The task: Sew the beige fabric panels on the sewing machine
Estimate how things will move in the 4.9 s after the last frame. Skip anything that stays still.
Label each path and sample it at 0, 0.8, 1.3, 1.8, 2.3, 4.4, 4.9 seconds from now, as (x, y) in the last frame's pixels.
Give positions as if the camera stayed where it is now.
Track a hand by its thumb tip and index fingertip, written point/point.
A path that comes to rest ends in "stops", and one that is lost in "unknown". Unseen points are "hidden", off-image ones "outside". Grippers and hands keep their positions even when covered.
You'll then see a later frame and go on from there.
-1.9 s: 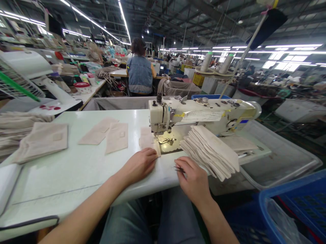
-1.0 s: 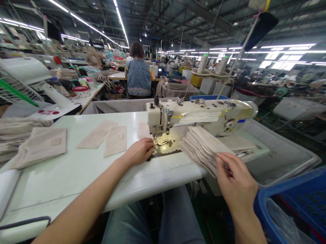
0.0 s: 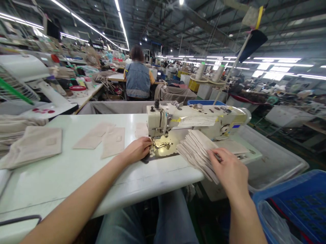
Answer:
thread snips with pink handle: (218, 157) (165, 207) (186, 178) (178, 185) (165, 187) (159, 181) (158, 171)
beige fabric panel: (142, 133) (131, 138) stops
beige fabric panel: (208, 144) (150, 177) (151, 175) (154, 172) (150, 169) (149, 158) (148, 151)
left hand: (149, 147)/(154, 148) (150, 156)/(153, 163) (151, 151)/(147, 152) (152, 147)/(150, 149) (150, 145)/(149, 148) (153, 185)/(158, 184) unknown
right hand: (210, 151)/(210, 153) (162, 191)/(161, 187) (177, 174)/(175, 178) (171, 180)/(170, 183) (169, 188)/(161, 185) (164, 183)/(157, 181) (162, 171)/(156, 170)

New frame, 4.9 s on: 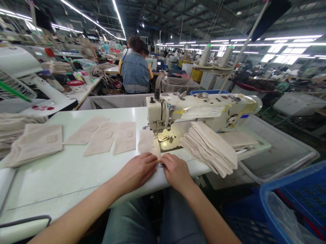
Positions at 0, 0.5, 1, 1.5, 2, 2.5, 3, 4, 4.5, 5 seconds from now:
thread snips with pink handle: (161, 165) (161, 161) (165, 164) (168, 164) (218, 148) (273, 176) (172, 191) (175, 183) (170, 182) (169, 182)
beige fabric panel: (149, 145) (148, 138) (145, 132) (143, 128) (142, 126) (137, 128) (130, 131) stops
beige fabric panel: (216, 142) (216, 142) (216, 142) (216, 142) (213, 138) (243, 142) (156, 160) (154, 168) (152, 164) (152, 163)
right hand: (165, 165)/(159, 164) (165, 160)/(159, 158) (170, 163)/(162, 160) (173, 164)/(164, 159) (211, 143)/(211, 142) (259, 155)/(255, 147) (171, 176)/(166, 170) (172, 184)/(167, 183) (174, 180)/(165, 180) (174, 181)/(165, 180)

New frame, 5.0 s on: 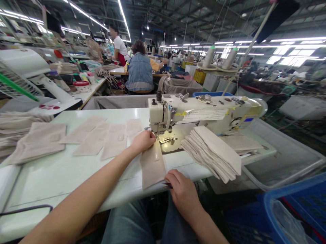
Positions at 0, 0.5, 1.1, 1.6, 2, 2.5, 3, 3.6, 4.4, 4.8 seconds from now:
thread snips with pink handle: (169, 184) (166, 182) (165, 183) (163, 176) (163, 168) (161, 159) (161, 158) (164, 162) stops
beige fabric panel: (153, 165) (152, 163) (152, 154) (152, 150) (151, 145) (149, 139) (148, 135) (146, 129) (146, 127) (144, 128)
left hand: (153, 140)/(152, 142) (151, 135)/(150, 139) (153, 179)/(160, 178) unknown
right hand: (174, 184)/(165, 183) (171, 179)/(165, 181) (170, 182)/(162, 180) (169, 174)/(161, 174) (166, 166)/(160, 165) (165, 159)/(159, 157) (164, 157)/(159, 155) (169, 162)/(161, 158) stops

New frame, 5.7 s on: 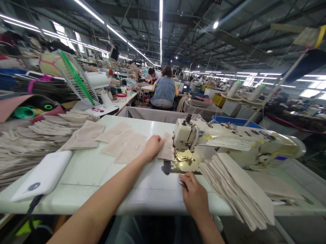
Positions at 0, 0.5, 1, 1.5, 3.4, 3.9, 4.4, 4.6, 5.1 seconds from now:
thread snips with pink handle: (182, 184) (184, 186) (184, 187) (183, 187) hidden (184, 185) (256, 193) (305, 207) (249, 215)
beige fabric panel: (166, 146) (148, 134) (153, 147) (138, 144) hidden hidden (98, 136) stops
beige fabric panel: (247, 184) (247, 184) (247, 184) (247, 184) (247, 184) (247, 184) (242, 173) (273, 171) (195, 189)
left hand: (163, 141)/(162, 143) (147, 129)/(148, 126) (152, 146)/(149, 142) (136, 144)/(134, 139) unknown

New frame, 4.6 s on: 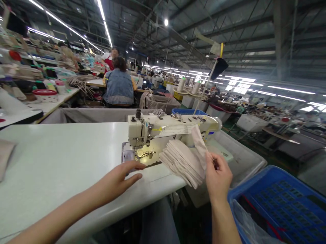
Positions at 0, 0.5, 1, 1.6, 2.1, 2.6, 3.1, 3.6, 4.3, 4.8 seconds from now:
thread snips with pink handle: (215, 163) (188, 183) (179, 165) (171, 174) (150, 190) (148, 192) (148, 192) (147, 193) (156, 182) (152, 175)
beige fabric panel: (200, 146) (147, 183) (145, 189) (134, 185) (115, 201) (117, 202) (116, 203) (116, 203) (131, 205) (117, 190)
left hand: (143, 175)/(145, 170) (154, 171)/(152, 173) (137, 184)/(130, 189) (114, 174)/(114, 176) (135, 192)/(142, 182) (136, 189)/(136, 193) (136, 191)/(135, 197) (138, 192)/(135, 198) (133, 194)/(131, 193) (112, 171)/(112, 174)
right hand: (207, 155)/(204, 158) (176, 176)/(174, 176) (165, 164)/(165, 168) (160, 174)/(163, 178) (138, 191)/(141, 195) (142, 192)/(143, 196) (142, 193)/(142, 197) (141, 194)/(143, 200) (145, 181)/(148, 185) (149, 176)/(147, 181)

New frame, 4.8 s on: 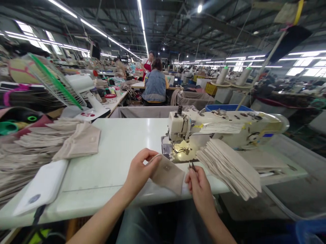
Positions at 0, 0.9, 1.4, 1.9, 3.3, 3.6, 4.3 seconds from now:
thread snips with pink handle: (192, 167) (181, 190) (178, 192) (195, 182) (185, 191) stops
beige fabric panel: (168, 174) (176, 174) (177, 174) (175, 193) (168, 173) (169, 171) (169, 170)
left hand: (159, 156)/(159, 159) (172, 171)/(172, 170) (175, 173)/(175, 171) (177, 169)/(173, 172) (170, 148)/(170, 151) (171, 147)/(170, 149) (170, 146)/(168, 145)
right hand: (190, 168)/(187, 172) (176, 174)/(173, 182) (177, 175)/(172, 186) (190, 174)/(187, 178) (189, 192)/(180, 190) stops

